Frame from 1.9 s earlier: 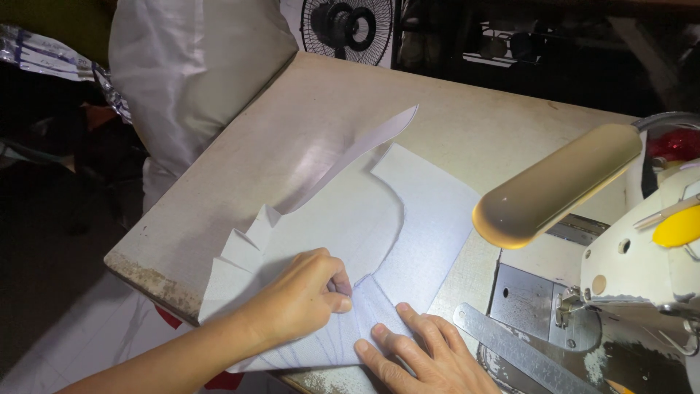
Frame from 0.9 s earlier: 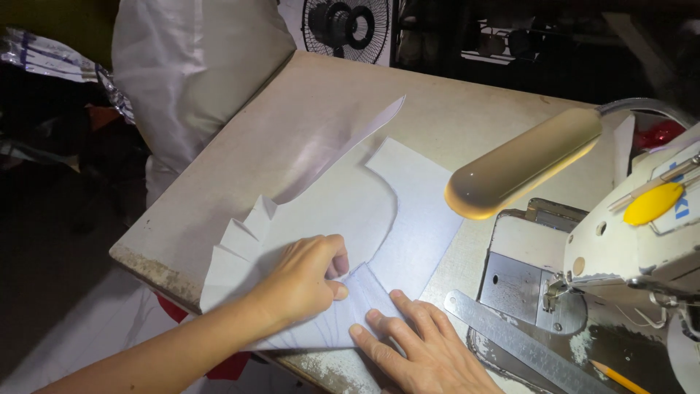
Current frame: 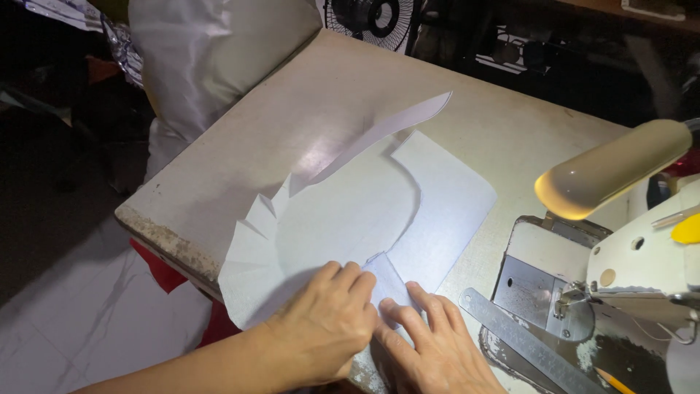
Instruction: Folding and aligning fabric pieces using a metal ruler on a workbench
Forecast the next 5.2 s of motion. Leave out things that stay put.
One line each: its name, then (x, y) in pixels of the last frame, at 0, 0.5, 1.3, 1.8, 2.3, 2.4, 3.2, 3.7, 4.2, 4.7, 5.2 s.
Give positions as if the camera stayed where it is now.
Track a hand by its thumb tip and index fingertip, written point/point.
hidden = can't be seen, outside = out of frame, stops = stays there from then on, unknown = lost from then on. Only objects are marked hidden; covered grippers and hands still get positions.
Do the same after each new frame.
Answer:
white pleated fabric piece: (348, 224) (348, 228) (347, 231) (351, 228) (354, 227) (355, 227) (357, 227) (354, 226) (344, 236) (344, 239) (338, 237)
metal ruler: (536, 350) (536, 350) (536, 350) (536, 350) (536, 350) (536, 350) (536, 350) (536, 350) (562, 383) (566, 359) outside
left hand: (353, 334)/(356, 316) (363, 310)/(353, 308) (364, 297)/(345, 272) (369, 291)/(357, 272) (376, 285)/(364, 265) (376, 285)/(363, 265) (379, 282)/(371, 253) (376, 283)/(359, 258) (374, 300)/(356, 272) (367, 311)/(360, 210) (365, 309)/(357, 196)
right hand: (386, 356)/(375, 318) (401, 353)/(363, 326) (393, 344)/(361, 326) (411, 330)/(380, 313) (406, 336)/(378, 317) (403, 335)/(378, 316) (388, 332)/(381, 327) (442, 343)/(412, 336) (449, 334)/(438, 309) (521, 342)/(532, 333) (410, 352)/(398, 320)

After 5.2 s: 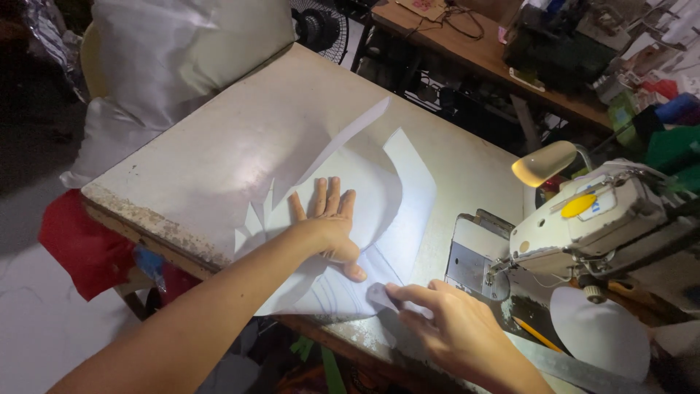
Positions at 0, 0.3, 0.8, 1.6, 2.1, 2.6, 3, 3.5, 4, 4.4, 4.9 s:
white pleated fabric piece: (334, 224) (332, 226) (332, 225) (330, 225) (332, 227) (330, 228) (332, 228) (336, 233) (346, 229) (351, 221) (343, 224)
metal ruler: (525, 352) (522, 355) outside (482, 377) (466, 372) (476, 384) (528, 364) (505, 316) stops
left hand: (360, 283)/(348, 190) (359, 281)/(346, 190) (359, 282)/(345, 192) (354, 267)/(345, 196) (358, 267)/(342, 197) (355, 264)/(339, 195) (358, 259)/(335, 196) (379, 251)/(341, 211) (378, 275)/(388, 270) (367, 270)/(372, 272) (365, 273)/(373, 270)
right hand: (403, 312)/(388, 291) (384, 299)/(373, 297) (418, 356)/(399, 335) (380, 312)/(370, 289) (373, 297)/(365, 276) (377, 301)/(367, 281) (454, 295)/(448, 265) (406, 307)/(392, 291) (412, 304)/(397, 288) (415, 305)/(400, 285) (379, 256)/(373, 234)

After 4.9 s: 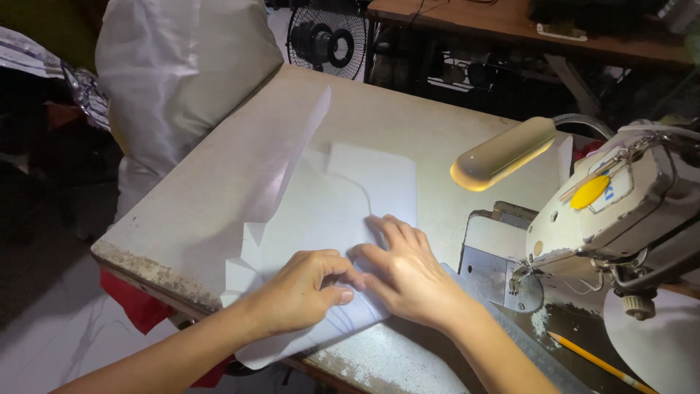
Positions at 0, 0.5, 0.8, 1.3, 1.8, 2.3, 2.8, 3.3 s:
white pleated fabric piece: (320, 246) (335, 234) (313, 275) (309, 279) (347, 253) (347, 269) (297, 274) (263, 283)
left hand: (351, 296)/(360, 291) (357, 280)/(363, 277) (352, 320)/(356, 319) (302, 387)/(308, 379) (329, 350)/(357, 341) (348, 357)/(378, 357) (343, 311)/(368, 323) (333, 312)/(344, 296)
right hand: (363, 276)/(356, 252) (373, 257)/(379, 252) (357, 282)/(365, 283) (374, 270)/(378, 272) (471, 363)/(465, 350) (449, 335)/(473, 292) (396, 322)/(418, 275) (376, 313)/(384, 262)

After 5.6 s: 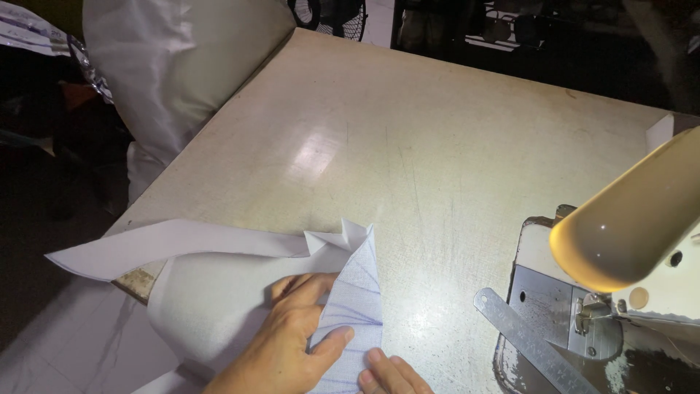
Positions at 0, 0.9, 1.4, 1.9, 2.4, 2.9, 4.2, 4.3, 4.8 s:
white pleated fabric piece: (257, 306) (248, 327) (241, 334) (257, 325) (271, 320) (269, 319) (243, 323) (250, 325) (273, 323)
metal ruler: (536, 350) (536, 350) (544, 358) (510, 341) (468, 336) (468, 336) (537, 364) (523, 374) outside
left hand: (348, 336)/(333, 341) (278, 380)/(336, 371) (301, 374)/(339, 381) (315, 389)/(340, 371) (352, 359)/(299, 351) (339, 366)/(301, 365) outside/(344, 364) (331, 387)/(355, 357) (328, 339)/(368, 342)
right hand: (363, 393)/(367, 371) outside (534, 358)/(526, 309) (505, 351)/(499, 288) (354, 375)/(337, 343) (356, 355)/(339, 346) (497, 341)/(519, 352) (482, 342)/(497, 356) (431, 340)/(423, 309)

